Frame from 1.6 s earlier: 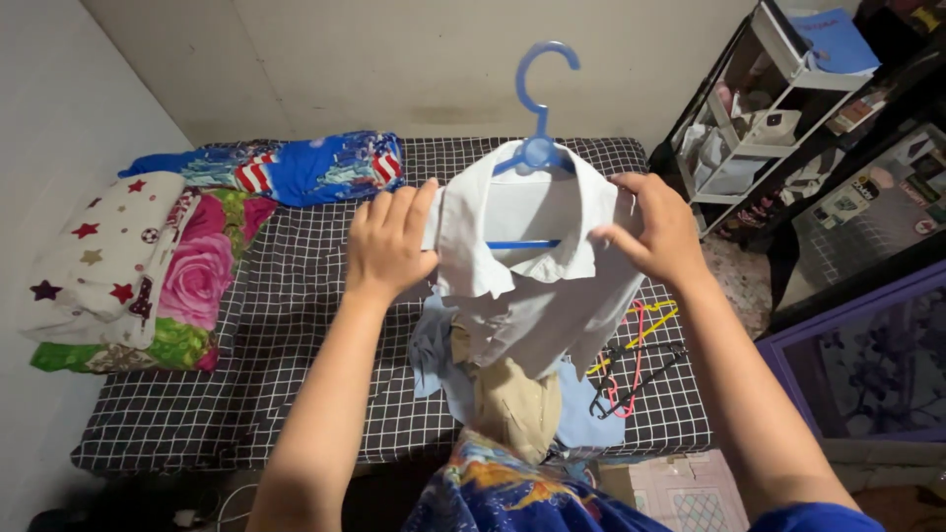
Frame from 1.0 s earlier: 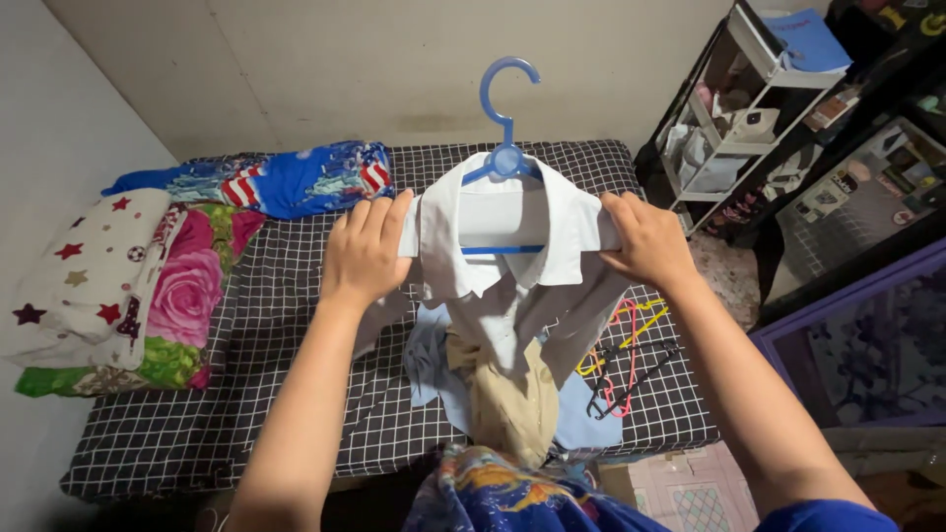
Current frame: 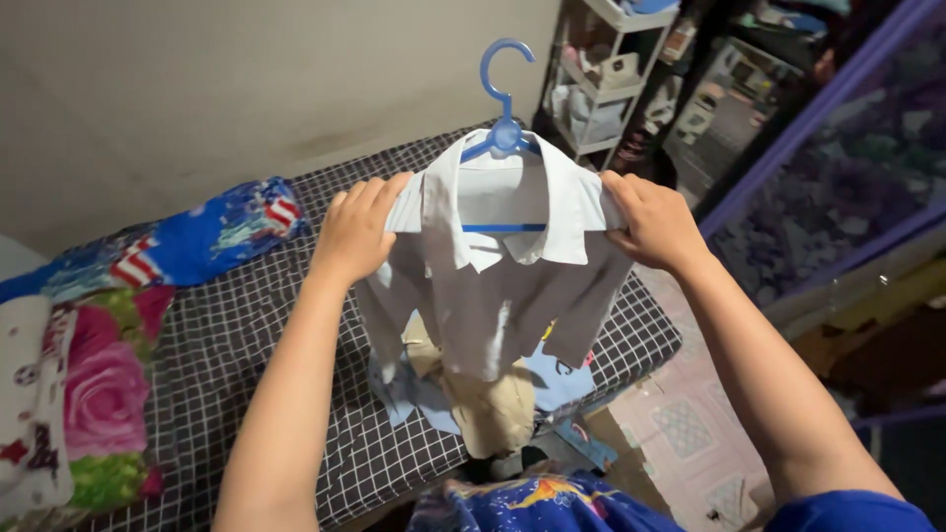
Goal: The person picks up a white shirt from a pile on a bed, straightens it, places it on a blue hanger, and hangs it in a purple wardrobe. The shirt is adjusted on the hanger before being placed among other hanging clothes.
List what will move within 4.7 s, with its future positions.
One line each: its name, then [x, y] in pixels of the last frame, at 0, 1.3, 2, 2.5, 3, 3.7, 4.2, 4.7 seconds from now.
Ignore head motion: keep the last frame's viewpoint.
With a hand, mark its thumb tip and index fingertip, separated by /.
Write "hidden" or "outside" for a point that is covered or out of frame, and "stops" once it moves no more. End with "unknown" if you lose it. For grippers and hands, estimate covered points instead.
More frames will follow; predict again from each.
white collared shirt on blue hanger: [500, 269] [796, 332] [916, 388] outside outside outside outside outside
left hand: [387, 234]/[405, 177] [711, 233]/[776, 193] [840, 309]/[892, 264] outside outside outside outside outside
right hand: [608, 232]/[605, 178] outside outside outside outside outside outside outside

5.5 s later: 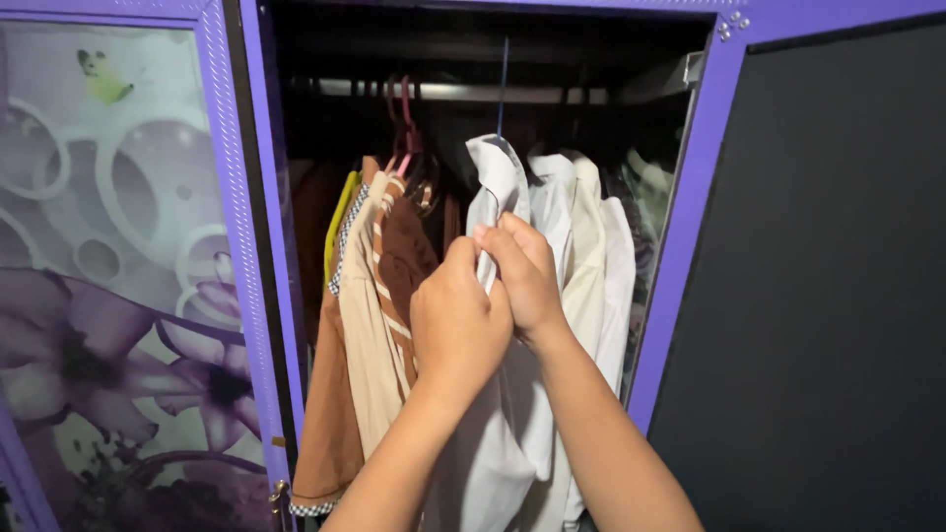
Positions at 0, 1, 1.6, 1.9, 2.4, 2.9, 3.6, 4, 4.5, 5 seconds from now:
white collared shirt on blue hanger: [488, 369] [494, 293] [492, 283] [490, 281] [474, 282] [469, 282] [503, 293] [526, 296] stops
bunch of white and cream shirts: [579, 281] [579, 281] [579, 281] [579, 281] [558, 308] [555, 302] [571, 306] [583, 302] [572, 294] [571, 289]
left hand: [491, 284]/[481, 267] [506, 226]/[504, 217] [505, 187]/[503, 187] [502, 202]/[495, 188] [463, 245]/[482, 209] [457, 248]/[463, 212] [540, 197]/[536, 206] [542, 219]/[541, 207] [525, 222]/[528, 207] [526, 226]/[527, 208]
right hand: [478, 226]/[490, 256] [507, 187]/[505, 213] [506, 163]/[497, 180] [511, 187]/[517, 178] [570, 221]/[572, 194] [567, 226]/[570, 201] [569, 216]/[580, 214] [574, 221]/[579, 218] stops

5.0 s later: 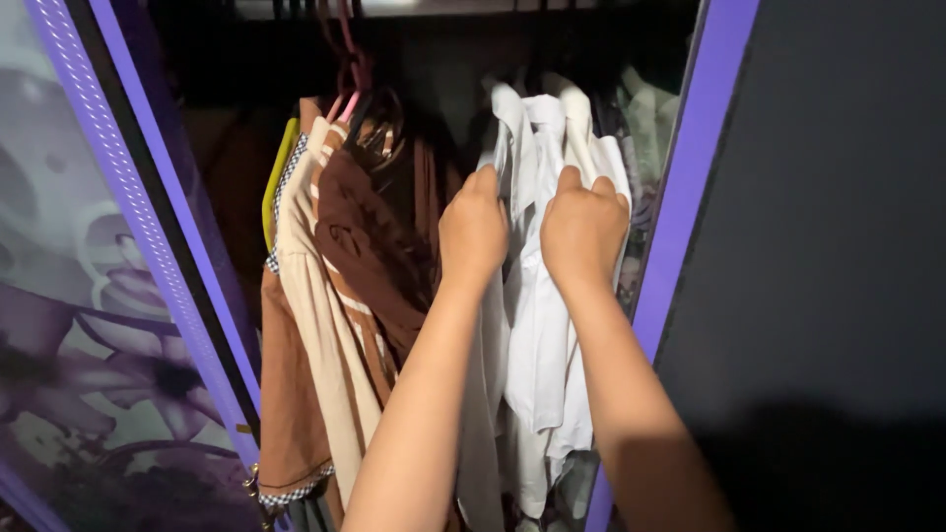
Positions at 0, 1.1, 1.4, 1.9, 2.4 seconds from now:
white collared shirt on blue hanger: [492, 296] [466, 395] stops
bunch of white and cream shirts: [559, 273] [580, 316] stops
left hand: [494, 201]/[494, 175] [403, 441]/[358, 364] outside outside outside
right hand: [563, 197]/[572, 188] [429, 423]/[484, 350] outside/[419, 521] outside outside

